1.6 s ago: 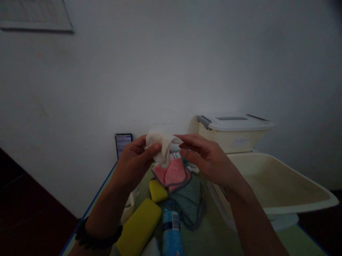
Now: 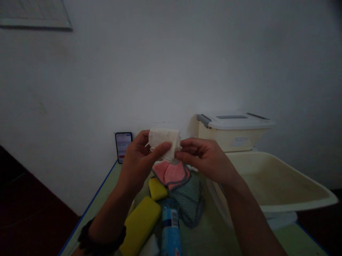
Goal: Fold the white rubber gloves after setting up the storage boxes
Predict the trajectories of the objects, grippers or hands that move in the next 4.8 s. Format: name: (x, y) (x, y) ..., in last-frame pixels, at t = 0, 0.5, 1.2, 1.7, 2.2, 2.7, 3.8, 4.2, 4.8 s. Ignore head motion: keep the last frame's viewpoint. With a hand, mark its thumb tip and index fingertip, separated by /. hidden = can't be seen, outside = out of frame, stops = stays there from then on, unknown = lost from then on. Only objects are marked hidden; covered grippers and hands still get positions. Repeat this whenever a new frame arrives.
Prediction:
left hand: (171, 143)/(163, 138) (164, 138)/(167, 139) (173, 145)/(164, 137) (171, 144)/(161, 135) (172, 145)/(161, 134) (170, 143)/(159, 135) (168, 142)/(171, 140) (173, 149)/(168, 138) (171, 146)/(157, 138)
right hand: (174, 156)/(173, 151) (171, 148)/(178, 149) (170, 153)/(179, 146) (171, 150)/(172, 147) (173, 147)/(173, 142) (171, 148)/(170, 149) (174, 144)/(174, 144) (176, 145)/(172, 146) (176, 143)/(177, 141)

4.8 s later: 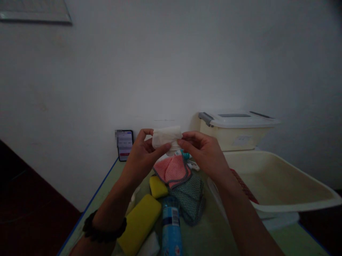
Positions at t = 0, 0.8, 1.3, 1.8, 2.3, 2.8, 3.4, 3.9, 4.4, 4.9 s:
left hand: (172, 144)/(158, 136) (166, 139)/(164, 138) (162, 135)/(161, 140) (172, 144)/(163, 142) (167, 139)/(155, 125) (172, 141)/(165, 127) (172, 142)/(169, 129) (171, 143)/(160, 123) (166, 146)/(171, 144) (169, 147)/(164, 140)
right hand: (178, 141)/(179, 139) (179, 141)/(179, 139) (177, 141)/(181, 138) (176, 141)/(176, 146) (178, 137)/(182, 135) (180, 136)/(183, 134) (181, 137)/(183, 126) (173, 143)/(171, 140) (174, 146)/(175, 139) (170, 150)/(170, 141)

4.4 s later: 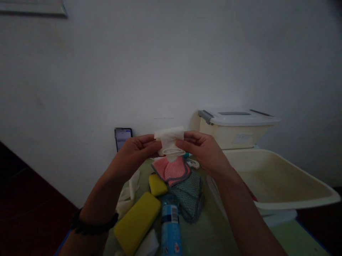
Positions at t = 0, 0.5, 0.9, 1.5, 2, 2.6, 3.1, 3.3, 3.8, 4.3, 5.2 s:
white rubber glove: (170, 140) (170, 141) (171, 139) (166, 142) (164, 152) (173, 148) (170, 144) (174, 135) (171, 133) (174, 133) (172, 137)
left hand: (165, 144)/(170, 142) (168, 145)/(163, 138) (168, 143)/(166, 138) (170, 144)/(165, 138) (172, 149)/(167, 142) (173, 152)/(174, 141) (174, 156)/(167, 138) (172, 147)/(163, 135) (168, 140)/(167, 142) (167, 141)/(162, 139) (170, 147)/(160, 142)
right hand: (174, 143)/(174, 137) (170, 148)/(170, 139) (171, 145)/(172, 139) (167, 154)/(168, 148) (170, 145)/(170, 147) (177, 136)/(177, 146) (173, 142)/(174, 143) (177, 136)/(178, 135) (172, 141)/(176, 136) (177, 137)/(180, 136) (173, 141)/(174, 138)

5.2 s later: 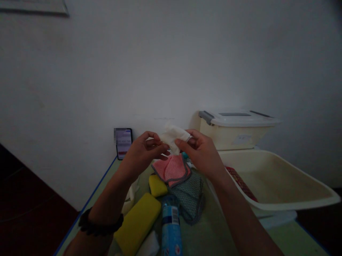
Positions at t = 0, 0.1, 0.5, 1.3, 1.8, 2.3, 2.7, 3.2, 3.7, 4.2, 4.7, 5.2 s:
white rubber glove: (173, 137) (173, 138) (169, 140) (170, 137) (173, 140) (172, 141) (173, 139) (170, 141) (168, 147) (170, 140) stops
left hand: (171, 148)/(160, 142) (171, 149)/(162, 139) (171, 147)/(172, 149) (167, 145)/(167, 142) (171, 148)/(161, 122) (173, 150)/(171, 145) (174, 150)/(169, 123) (176, 155)/(173, 141) (174, 153)/(175, 151) (174, 150)/(164, 129) (172, 153)/(162, 126) (170, 146)/(164, 133)
right hand: (174, 141)/(175, 138) (174, 142)/(174, 138) (173, 144)/(172, 139) (172, 142)/(170, 139) (173, 141)/(171, 143) (173, 143)/(172, 142) (176, 137)/(176, 134) (174, 138)/(173, 138) (173, 141)/(173, 138) (178, 138)/(176, 130) (176, 145)/(177, 125) (173, 149)/(173, 136)

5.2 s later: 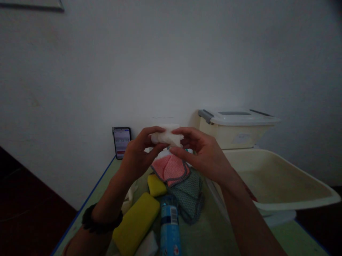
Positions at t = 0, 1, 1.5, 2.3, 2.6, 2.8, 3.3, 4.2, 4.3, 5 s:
white rubber glove: (167, 139) (167, 138) (169, 140) (160, 150) (172, 157) (169, 160) (168, 171) (171, 184) (177, 184) (172, 184)
left hand: (169, 146)/(163, 132) (166, 141)/(155, 127) (169, 143)/(162, 136) (161, 137)/(156, 143) (159, 135)/(165, 141) (168, 146)/(166, 145) (168, 144)/(165, 147) (170, 143)/(166, 153) (170, 144)/(165, 155) (164, 145)/(163, 156)
right hand: (171, 148)/(172, 135) (173, 140)/(173, 134) (170, 143)/(168, 136) (165, 166)/(161, 141) (172, 143)/(171, 144) (172, 142)/(175, 137) (165, 151)/(162, 146) (162, 158)/(167, 151) (165, 154)/(170, 152) (169, 152)/(170, 151)

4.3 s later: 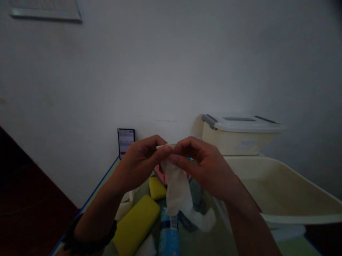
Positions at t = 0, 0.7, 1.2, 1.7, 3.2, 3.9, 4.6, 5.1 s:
white rubber glove: (179, 188) (174, 188) (173, 169) (165, 171) (158, 174) (152, 177) (152, 178) (155, 181)
left hand: (173, 148)/(168, 158) (167, 148)/(165, 160) (158, 137)/(157, 142) (157, 151)/(153, 149) (147, 153)/(146, 143) (143, 146)/(141, 144) (145, 147)/(142, 145) (142, 153)/(139, 156)
right hand: (168, 158)/(173, 155) (171, 156)/(173, 154) (179, 144)/(176, 134) (179, 145)/(177, 140) (175, 157)/(175, 146) (168, 166)/(172, 155) (161, 171)/(169, 164) (172, 159)/(174, 156)

